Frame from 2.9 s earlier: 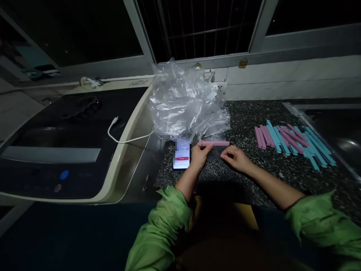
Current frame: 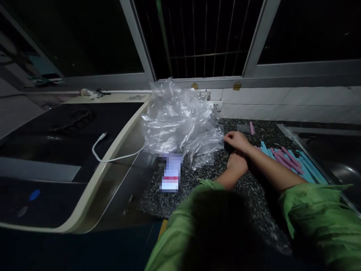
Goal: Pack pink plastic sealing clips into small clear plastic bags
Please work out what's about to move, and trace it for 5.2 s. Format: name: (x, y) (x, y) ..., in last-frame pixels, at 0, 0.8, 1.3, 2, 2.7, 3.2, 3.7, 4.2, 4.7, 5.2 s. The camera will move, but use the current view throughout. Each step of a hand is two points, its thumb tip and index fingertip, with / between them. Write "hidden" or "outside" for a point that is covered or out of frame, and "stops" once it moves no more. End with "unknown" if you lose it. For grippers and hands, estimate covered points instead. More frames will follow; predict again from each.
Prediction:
small clear plastic bag: (218, 141) (212, 163) (217, 170) (217, 172) (215, 166) (215, 162) (214, 160) (217, 158) (213, 162) (215, 165)
right hand: (224, 138)/(225, 140) (219, 163)/(219, 163) (224, 166)/(222, 166) (226, 168)/(224, 170) (226, 170)/(226, 172) (228, 165)/(229, 166) (226, 167)/(226, 169) (229, 163)/(233, 166) (225, 167)/(229, 170) (225, 168)/(229, 172)

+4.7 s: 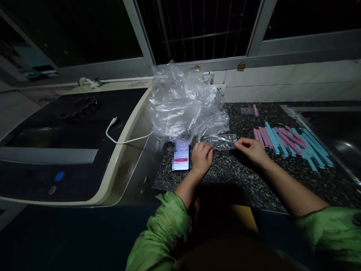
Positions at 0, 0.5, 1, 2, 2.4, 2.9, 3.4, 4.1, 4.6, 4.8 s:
small clear plastic bag: (221, 142) (223, 144) (227, 146) (224, 153) (224, 151) (225, 153) (220, 156) (220, 153) (225, 153) (227, 154)
left hand: (212, 148)/(213, 149) (211, 148)/(212, 150) (214, 149)/(214, 150) (215, 150)/(217, 154) (217, 151)/(216, 150) (218, 153)/(216, 155) (210, 150)/(209, 151) (216, 154)/(210, 146) (218, 154)/(218, 158) (220, 156)/(219, 160)
right hand: (234, 144)/(236, 148) (233, 145)/(236, 149) (236, 142)/(240, 148) (230, 152)/(230, 152) (233, 147)/(234, 150) (230, 147)/(229, 149) (223, 148)/(223, 145) (227, 147)/(229, 150) stops

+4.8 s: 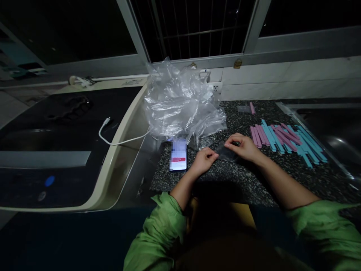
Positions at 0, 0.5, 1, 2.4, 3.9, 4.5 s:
small clear plastic bag: (225, 152) (219, 146) (219, 152) (217, 155) (218, 158) (217, 158)
left hand: (218, 155)/(217, 159) (213, 147)/(212, 150) (213, 148)/(213, 151) stops

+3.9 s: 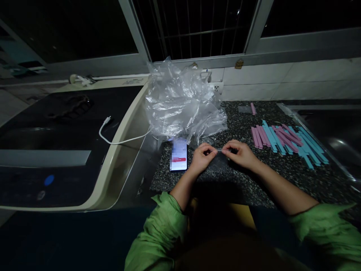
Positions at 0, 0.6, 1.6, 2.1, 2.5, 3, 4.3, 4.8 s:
small clear plastic bag: (218, 159) (218, 159) (218, 159) (217, 156) (217, 157) (218, 158) (224, 157) (214, 149)
left hand: (218, 150)/(216, 154) (216, 150)/(215, 151) (215, 149)/(214, 152) (214, 148)/(212, 151) (215, 148)/(213, 151) (216, 149)/(215, 151) (221, 155)/(220, 158) (212, 146)/(211, 147)

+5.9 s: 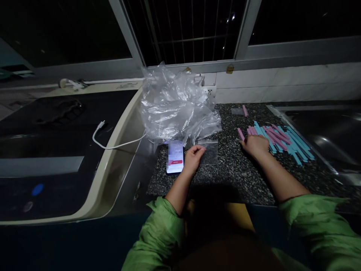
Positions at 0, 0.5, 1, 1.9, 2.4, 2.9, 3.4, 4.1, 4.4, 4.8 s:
small clear plastic bag: (208, 153) (208, 155) (209, 156) (209, 159) stops
pink sealing clip: (242, 137) (231, 133) (215, 144) (211, 150) stops
left hand: (205, 148)/(204, 150) (208, 150)/(208, 150) (207, 149)/(207, 152) (209, 150)/(208, 153) (197, 153)/(198, 155) (200, 151)/(202, 155) (202, 147)/(203, 155) stops
right hand: (240, 141)/(246, 142) (234, 139)/(236, 140) (221, 149)/(222, 148) (216, 153)/(216, 151) (215, 153)/(215, 151) (215, 155)/(213, 152) (215, 154)/(211, 152) stops

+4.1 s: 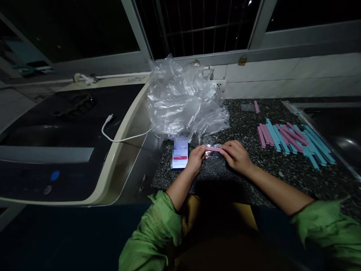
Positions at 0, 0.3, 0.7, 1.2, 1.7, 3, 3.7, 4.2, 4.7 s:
pink sealing clip: (216, 149) (216, 149) (216, 149) (217, 148) (219, 145) (226, 145) (230, 144) (232, 144) (233, 143)
right hand: (221, 151)/(216, 149) (222, 151)/(217, 149) (222, 151)/(217, 148) (222, 150)/(217, 147) (224, 148)/(221, 145) (237, 141)/(236, 140) (240, 141)/(238, 138) (241, 141)/(239, 137) (243, 140)/(241, 136)

